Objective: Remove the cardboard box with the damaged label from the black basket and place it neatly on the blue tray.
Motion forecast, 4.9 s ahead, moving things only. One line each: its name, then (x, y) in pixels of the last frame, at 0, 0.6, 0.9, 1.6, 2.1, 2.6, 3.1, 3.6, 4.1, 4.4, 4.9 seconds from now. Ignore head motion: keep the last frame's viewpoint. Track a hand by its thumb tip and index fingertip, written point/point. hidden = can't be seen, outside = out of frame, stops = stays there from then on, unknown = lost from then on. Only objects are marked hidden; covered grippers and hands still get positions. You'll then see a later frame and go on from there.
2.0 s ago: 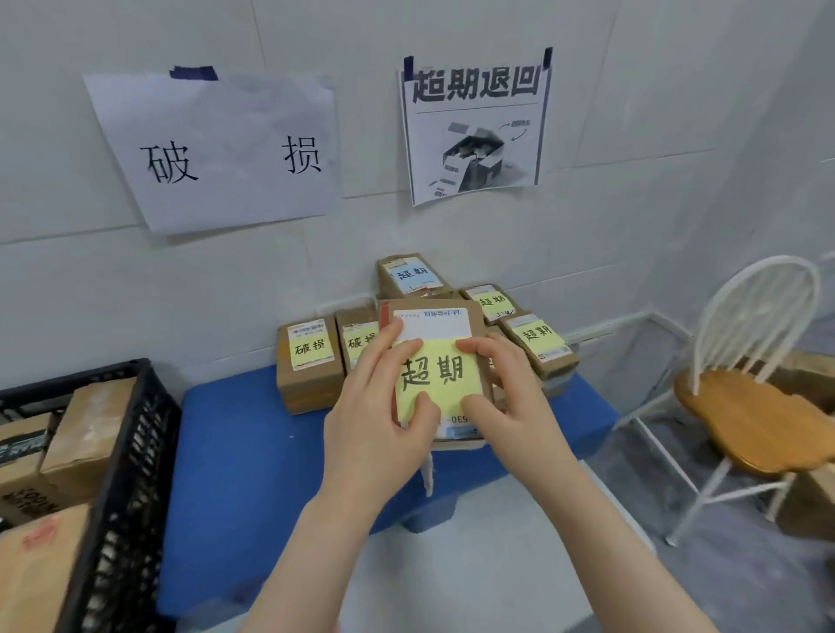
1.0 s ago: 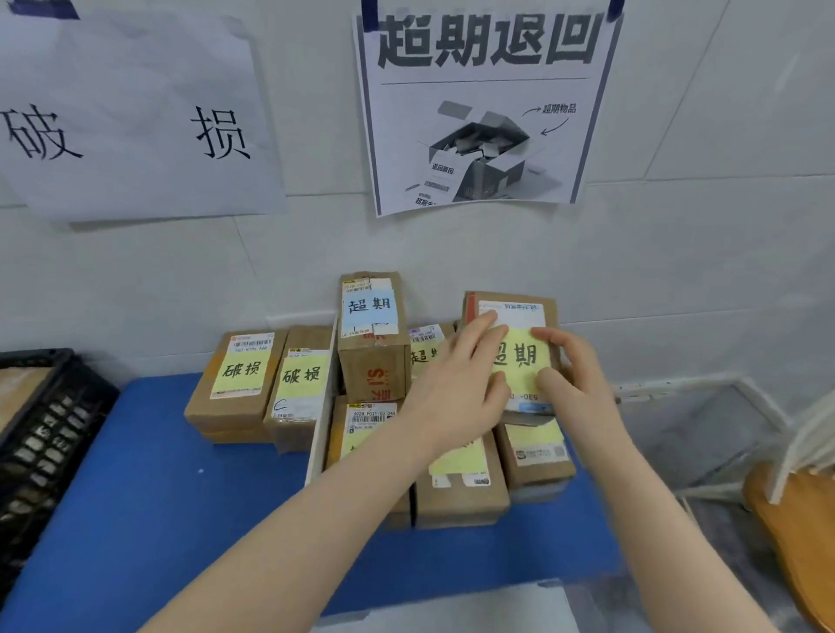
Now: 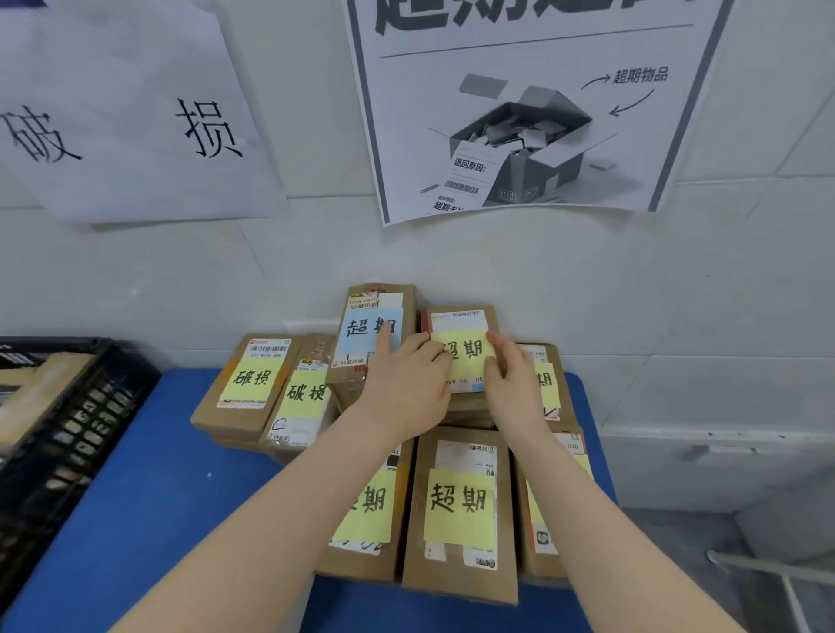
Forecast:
left hand: (447, 377)/(445, 353) (150, 423)/(165, 376) outside outside outside outside outside outside outside outside outside
right hand: (493, 355)/(490, 329) (242, 395)/(228, 375) outside outside outside outside outside outside outside outside outside

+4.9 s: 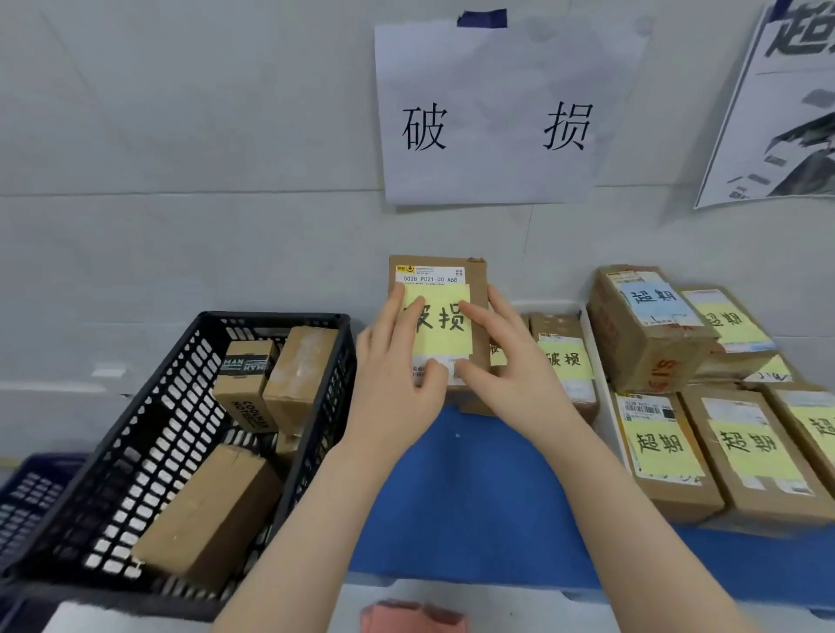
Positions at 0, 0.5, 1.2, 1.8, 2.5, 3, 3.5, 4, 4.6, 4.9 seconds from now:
破损 cardboard box with red stamp: (438, 321) (418, 375) (427, 354) stops
破损 cardboard box with handwritten 98LL: (209, 516) (209, 516) (209, 516) (209, 516) (238, 493) (249, 503) (293, 513) (286, 510) (254, 488) (213, 430)
left hand: (433, 359)/(424, 301) (414, 398)/(409, 357) (419, 364)/(422, 339) (423, 359)/(427, 332) (173, 490)/(176, 441) (143, 529)/(164, 488) (189, 522)/(238, 485) (213, 524)/(241, 468) (205, 494)/(217, 447) (151, 464)/(163, 408)
right hand: (459, 362)/(457, 299) (426, 401)/(428, 359) (432, 368)/(435, 346) (443, 363)/(440, 346) (283, 424)/(261, 401) (220, 516)/(215, 478) (242, 476)/(273, 447) (256, 492)/(273, 449) (201, 514)/(231, 454) (166, 461)/(189, 398)

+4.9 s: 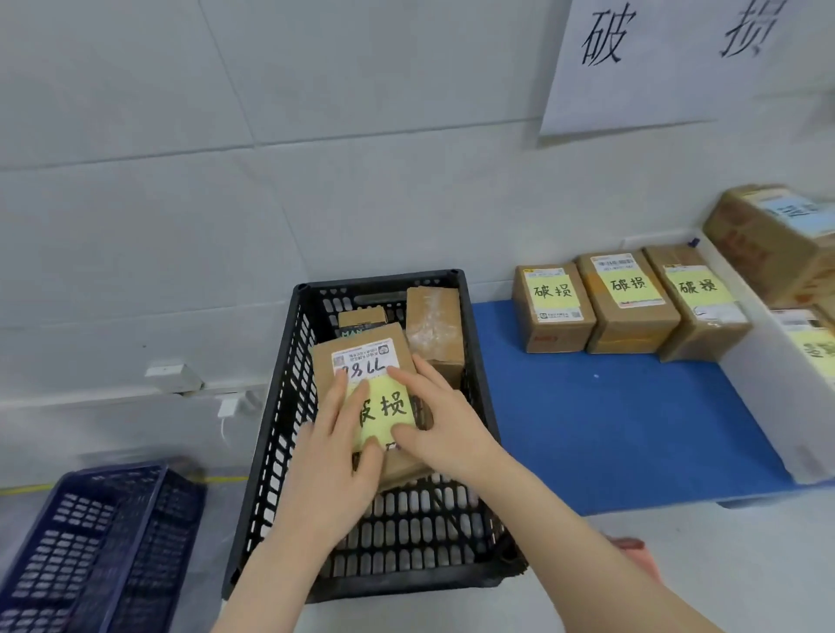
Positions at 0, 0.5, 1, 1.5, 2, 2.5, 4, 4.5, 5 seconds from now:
破损 cardboard box with handwritten 98LL: (372, 402) (525, 305) (695, 371) (687, 416) (698, 396) (717, 391) (726, 395) stops
破损 cardboard box with clear tape and blue-white label: (434, 332) (434, 332) (434, 332) (434, 332) (434, 332) (434, 332) (395, 344) (421, 367) (411, 373)
left hand: (375, 437)/(367, 377) (549, 354)/(545, 282) (763, 402)/(752, 342) (749, 440)/(727, 392) (753, 415)/(735, 369) (752, 382)/(733, 340) (408, 372)/(370, 348) (394, 387)/(377, 367) (400, 393)/(397, 357)
right hand: (393, 431)/(387, 365) (578, 353)/(588, 276) (786, 406)/(771, 346) (761, 431)/(736, 385) (763, 406)/(749, 378) (757, 389)/(734, 340) (420, 393)/(407, 350) (436, 406)/(423, 365) (421, 400)/(426, 353)

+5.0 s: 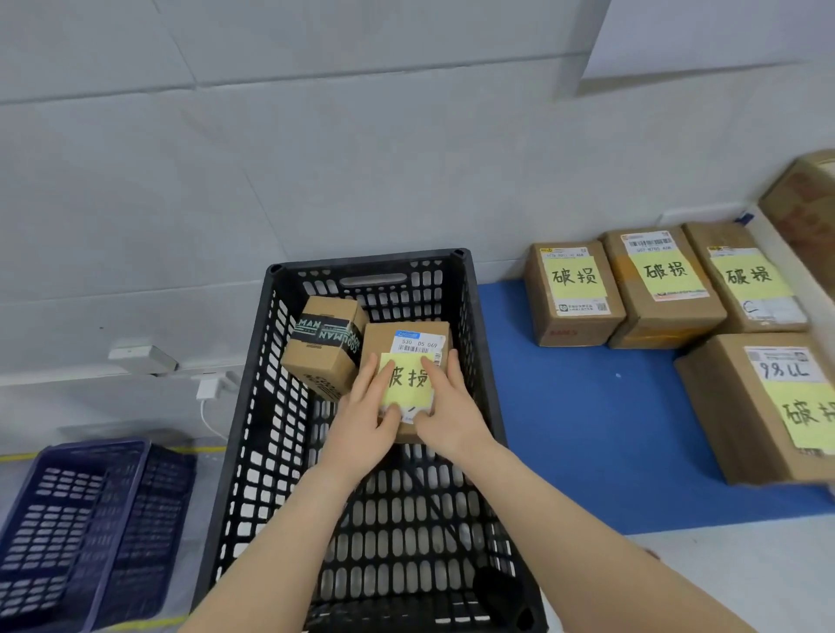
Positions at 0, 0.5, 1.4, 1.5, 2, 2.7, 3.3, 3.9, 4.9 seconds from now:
破损 cardboard box with clear tape and blue-white label: (407, 376) (396, 336) (814, 360) (795, 376) (691, 412) (672, 399) stops
破损 cardboard box with black printed tape: (325, 345) (325, 345) (325, 345) (325, 345) (325, 345) (325, 345) (325, 345) (325, 345) (376, 375)
left hand: (394, 401)/(390, 357) (386, 392)/(378, 322) outside/(824, 357) outside/(805, 367) (731, 465)/(712, 400) (688, 434)/(685, 388) (703, 426)/(687, 380) (450, 424)/(436, 370) (404, 452)/(414, 400)
right hand: (418, 413)/(424, 355) (434, 387)/(428, 312) outside outside (757, 458)/(740, 394) (747, 417)/(722, 372) (750, 417)/(729, 374) (741, 382)/(733, 361) (406, 368)/(381, 342)

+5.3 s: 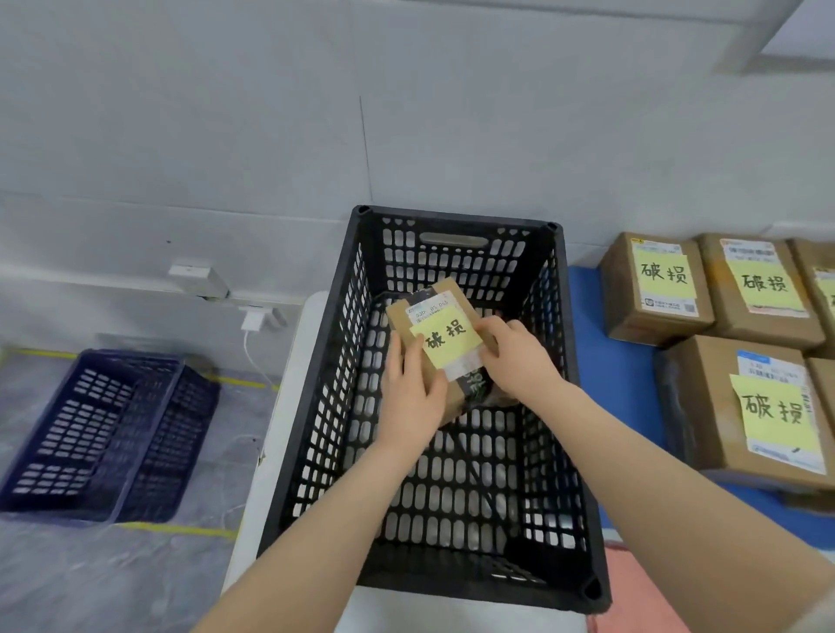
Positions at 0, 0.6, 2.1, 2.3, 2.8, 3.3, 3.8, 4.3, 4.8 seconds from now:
破损 cardboard box with black printed tape: (444, 345) (448, 331) (661, 406) (652, 402) (654, 395) (646, 387) stops
small 破损 cardboard box with clear tape: (508, 366) (508, 366) (508, 366) (508, 366) (508, 366) (502, 361) (496, 356) (478, 350) (436, 341)
left hand: (438, 368)/(422, 331) (440, 361)/(436, 319) (664, 428)/(660, 384) (649, 428)/(641, 381) (643, 401)/(639, 354) (598, 368)/(603, 318) (496, 409)/(498, 352) (453, 412)/(449, 359) (409, 349)/(412, 324)
right hand: (485, 347)/(475, 322) (467, 374)/(461, 327) (719, 451)/(683, 411) (712, 455)/(677, 416) (710, 450)/(671, 408) (712, 435)/(676, 397) (668, 395)/(640, 342) (484, 362)/(511, 351) (456, 398)/(434, 364)

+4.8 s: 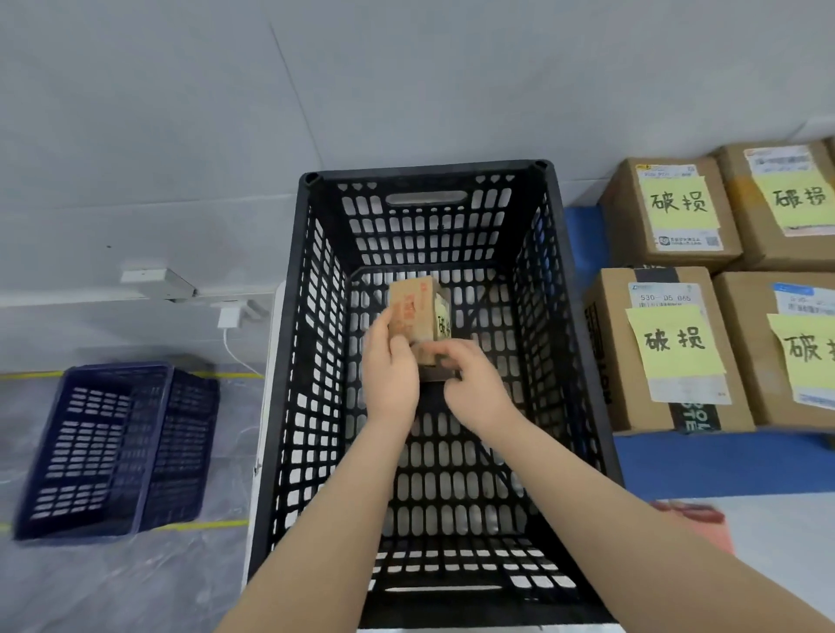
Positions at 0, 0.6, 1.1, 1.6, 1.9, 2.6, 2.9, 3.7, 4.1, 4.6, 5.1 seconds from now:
small 破损 cardboard box with clear tape: (420, 324) (392, 335) (408, 298) (793, 171) outside outside outside outside outside outside outside
left hand: (392, 335)/(392, 304) (371, 357)/(365, 316) (400, 334)/(394, 284) (731, 279)/(723, 155) outside outside outside outside outside (812, 438)/(778, 362) outside
right hand: (452, 383)/(422, 348) (426, 360)/(413, 322) (431, 336)/(428, 288) (797, 281)/(829, 149) outside outside outside outside outside outside outside

